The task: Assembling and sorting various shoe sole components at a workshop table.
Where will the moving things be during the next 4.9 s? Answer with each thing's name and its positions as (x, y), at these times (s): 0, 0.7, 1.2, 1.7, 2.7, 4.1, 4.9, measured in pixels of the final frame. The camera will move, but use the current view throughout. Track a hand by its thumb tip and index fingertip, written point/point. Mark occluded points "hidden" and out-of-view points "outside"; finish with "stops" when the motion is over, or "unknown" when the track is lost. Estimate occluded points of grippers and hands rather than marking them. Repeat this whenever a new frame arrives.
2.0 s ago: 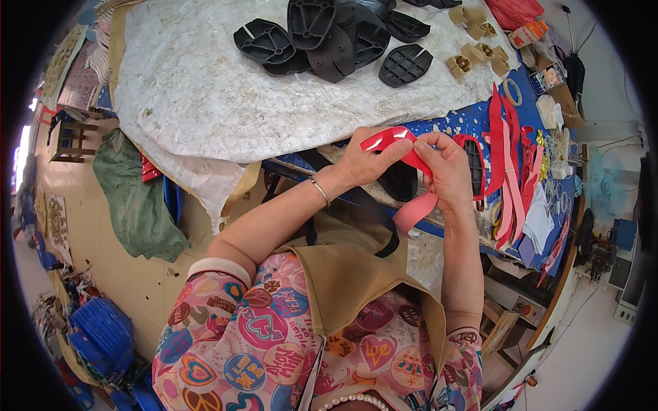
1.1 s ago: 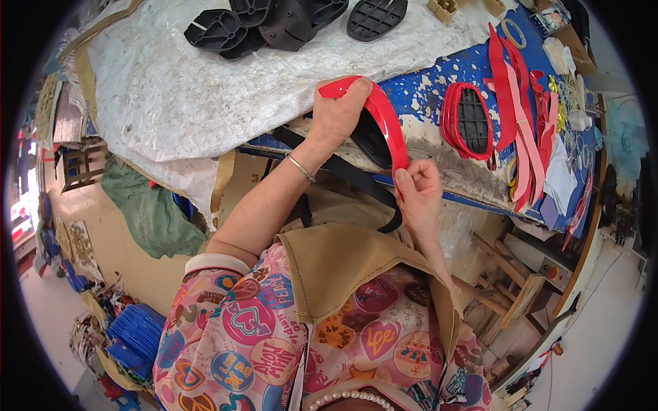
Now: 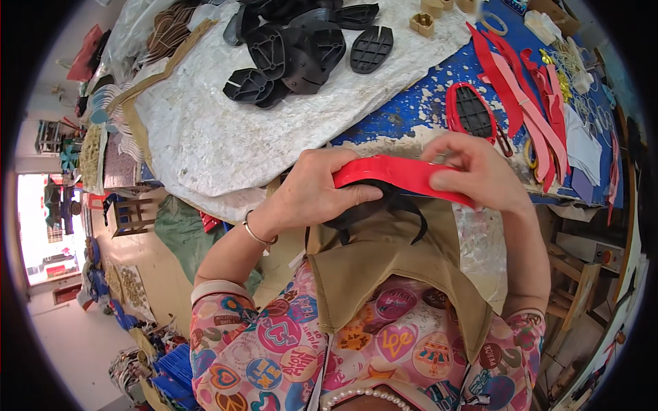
black plastic shoe sole piece: (370, 200) (353, 167) (353, 167) (352, 156) (331, 155) (383, 128) (385, 145)
glossy red strip with pink backing: (386, 171) (350, 114) (336, 118) (326, 111) (306, 117) (364, 106) (396, 127)
left hand: (373, 197)/(369, 169) (349, 134)/(352, 125) (327, 168)/(378, 130) (325, 139)/(362, 118) (333, 171)/(349, 119) (384, 140)/(392, 98) (387, 134)/(392, 113)
right hand: (428, 176)/(428, 160) (397, 165)/(400, 167) (391, 162)/(388, 163) (410, 169)/(406, 168) (373, 204)/(354, 201) (400, 144)/(397, 159) (408, 141)/(420, 145)

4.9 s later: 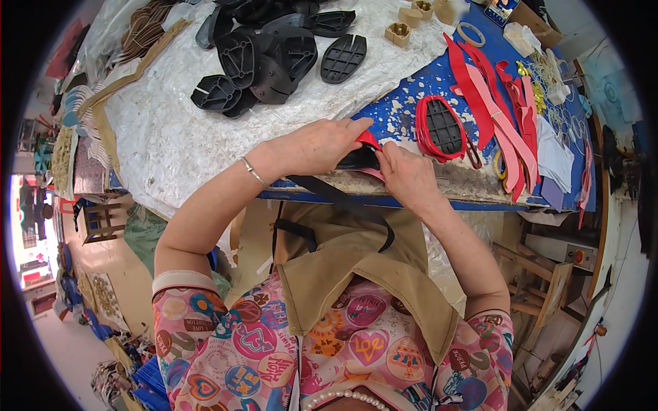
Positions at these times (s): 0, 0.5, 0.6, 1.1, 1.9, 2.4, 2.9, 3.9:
black plastic shoe sole piece: (355, 157) (352, 160) (353, 159) (355, 161) (389, 144) (385, 150) (375, 155) (398, 148)
glossy red strip with pink backing: (366, 139) (350, 144) (350, 141) (356, 147) (408, 100) (396, 103) (381, 106) (416, 103)
left hand: (357, 146)/(363, 125) (344, 154)/(351, 134) (341, 152)/(344, 133) (346, 156)/(343, 146) (331, 160)/(342, 147) (340, 199)/(354, 168) (324, 210)/(343, 187) (356, 157)/(370, 174)
right hand: (378, 153)/(390, 157) (373, 167)/(384, 170) (375, 168)/(386, 170) (376, 180)/(388, 167) (392, 140)/(399, 120) (387, 144)/(394, 131) (379, 143)/(378, 132) (398, 147)/(418, 132)

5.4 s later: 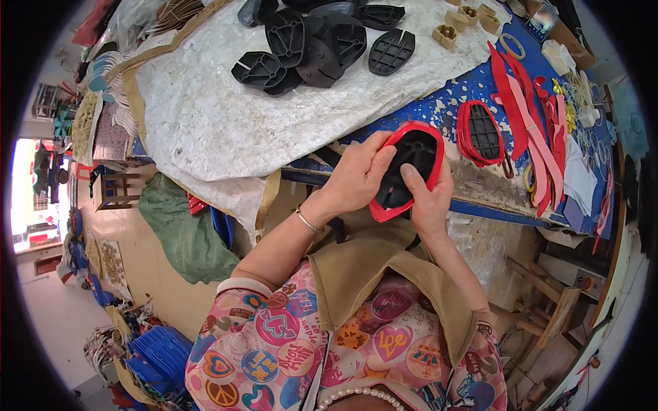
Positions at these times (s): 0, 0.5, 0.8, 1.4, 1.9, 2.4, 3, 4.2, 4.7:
black plastic shoe sole piece: (408, 170) (385, 194) (383, 199) (380, 186) (389, 156) (392, 183) (386, 173) (377, 199) (375, 186)
glossy red strip with pink backing: (424, 127) (408, 160) (393, 162) (392, 146) (395, 110) (398, 137) (400, 129) (394, 183) (390, 173)
left hand: (395, 150)/(397, 140) (391, 169)/(387, 161) (395, 177)/(393, 168) (387, 159)/(382, 163) (379, 120)/(376, 138) (386, 146)/(379, 161) (374, 127)/(391, 146) (380, 177)/(377, 186) (368, 157)/(381, 164)
right hand: (406, 167)/(417, 146) (439, 152)/(423, 139) (403, 164)/(392, 149) (409, 158)/(402, 140) (408, 172)/(420, 137) (414, 159)/(415, 160) (408, 200)/(406, 181) (391, 205)/(403, 204) (397, 191)/(392, 188)

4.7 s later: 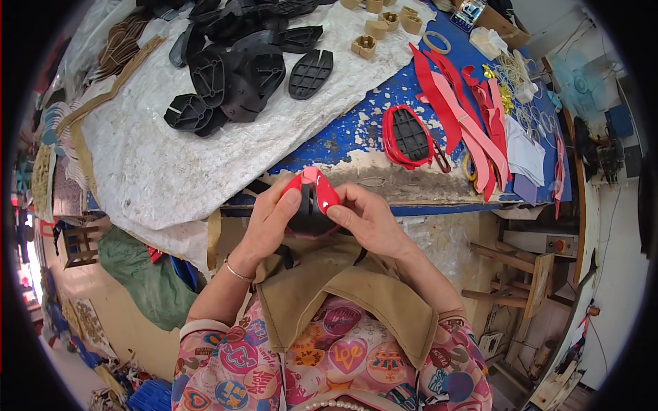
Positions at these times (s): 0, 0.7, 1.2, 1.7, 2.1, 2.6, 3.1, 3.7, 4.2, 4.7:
black plastic shoe sole piece: (311, 209) (299, 164) (294, 164) (305, 162) (191, 152) (166, 165) stops
glossy red strip with pink backing: (324, 193) (330, 165) (324, 156) (333, 145) (190, 136) (175, 161) (178, 169) stops
stack of red-edged black soles: (408, 136) (408, 136) (408, 136) (408, 136) (408, 136) (408, 136) (412, 145) (305, 147) (158, 151) (157, 162)
left hand: (292, 185)/(309, 188) (260, 132)/(282, 132) (244, 147)/(276, 139) (245, 148)/(274, 140) (191, 169)/(186, 157) (158, 171)/(161, 161) (391, 154)/(386, 136) (292, 164)/(280, 140) (182, 195)/(171, 184) (176, 198)/(157, 186)
right hand: (328, 211)/(325, 209) (324, 182)/(321, 145) (318, 186)/(322, 153) (305, 202)/(327, 151) (377, 177)/(371, 167) (452, 137)/(453, 131) (409, 154)/(415, 134) (318, 142)/(318, 107) (161, 143)/(166, 139) (164, 124)/(173, 118)

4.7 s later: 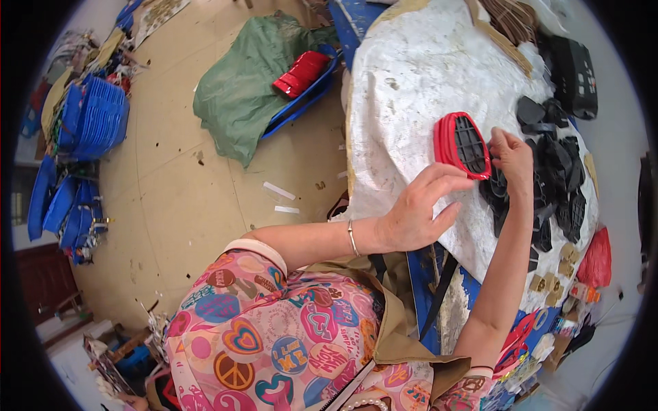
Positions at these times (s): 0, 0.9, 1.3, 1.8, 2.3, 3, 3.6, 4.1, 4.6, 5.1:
glossy red strip with pink backing: (514, 331) (517, 324) (484, 326) (459, 344) (492, 364) (473, 332) (489, 349) (489, 349) (481, 360) (471, 369)
black plastic shoe sole piece: (548, 164) (548, 164) (548, 164) (548, 164) (534, 183) (521, 198) (525, 234) (501, 278) (474, 302) (464, 327)
left hand: (454, 205)/(469, 185) (457, 326)/(461, 321) (491, 323)/(491, 316) (463, 349)/(483, 334) (535, 187)/(553, 158) (523, 189)/(537, 180) (543, 221)/(532, 214) (519, 250)/(517, 247) (472, 282)/(480, 273) (463, 310)/(475, 308)
right hand: (490, 136)/(488, 137) (515, 325)/(517, 328) (485, 331)/(488, 324) (491, 332)/(492, 308) (491, 363)/(496, 355) (491, 343)/(492, 341) (495, 306)/(512, 299) (462, 342)/(476, 329) (463, 360)/(466, 360) (471, 366)/(474, 362)

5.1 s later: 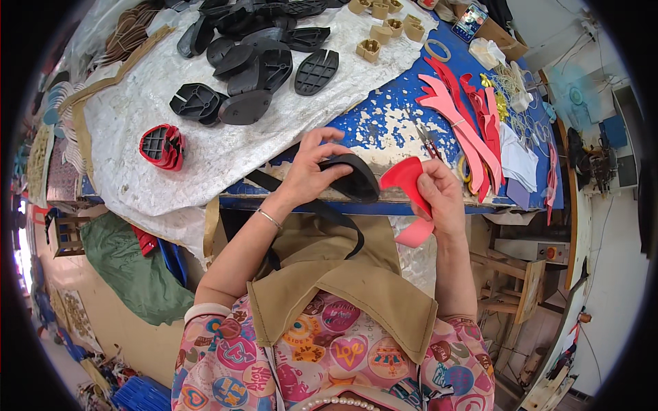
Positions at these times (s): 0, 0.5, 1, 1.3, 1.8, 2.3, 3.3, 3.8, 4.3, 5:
glossy red strip with pink backing: (413, 185) (382, 157) (369, 158) (372, 159) (369, 162) (373, 176) (359, 154) (336, 189) (340, 202) (293, 144)
black plastic shoe sole piece: (350, 178) (355, 179) (356, 184) (356, 183) (356, 182) (353, 184) (347, 177) (317, 218) (292, 237) (297, 190)
left hand: (345, 167)/(347, 151) (364, 173)/(362, 152) (369, 170)/(361, 157) (365, 164)/(361, 154) (364, 160)/(359, 158) (350, 153)/(352, 160) (304, 157)/(324, 128) (324, 214)/(319, 182) (303, 229)/(289, 215) (287, 159)/(294, 156)
right hand: (418, 180)/(415, 172) (387, 146)/(386, 148) (373, 149)/(371, 150) (373, 147)/(371, 149) (368, 147)/(367, 150) (397, 196)/(401, 184) (393, 180)/(400, 175) (337, 180)/(343, 173) (404, 189)/(410, 175) (337, 187)/(339, 190)

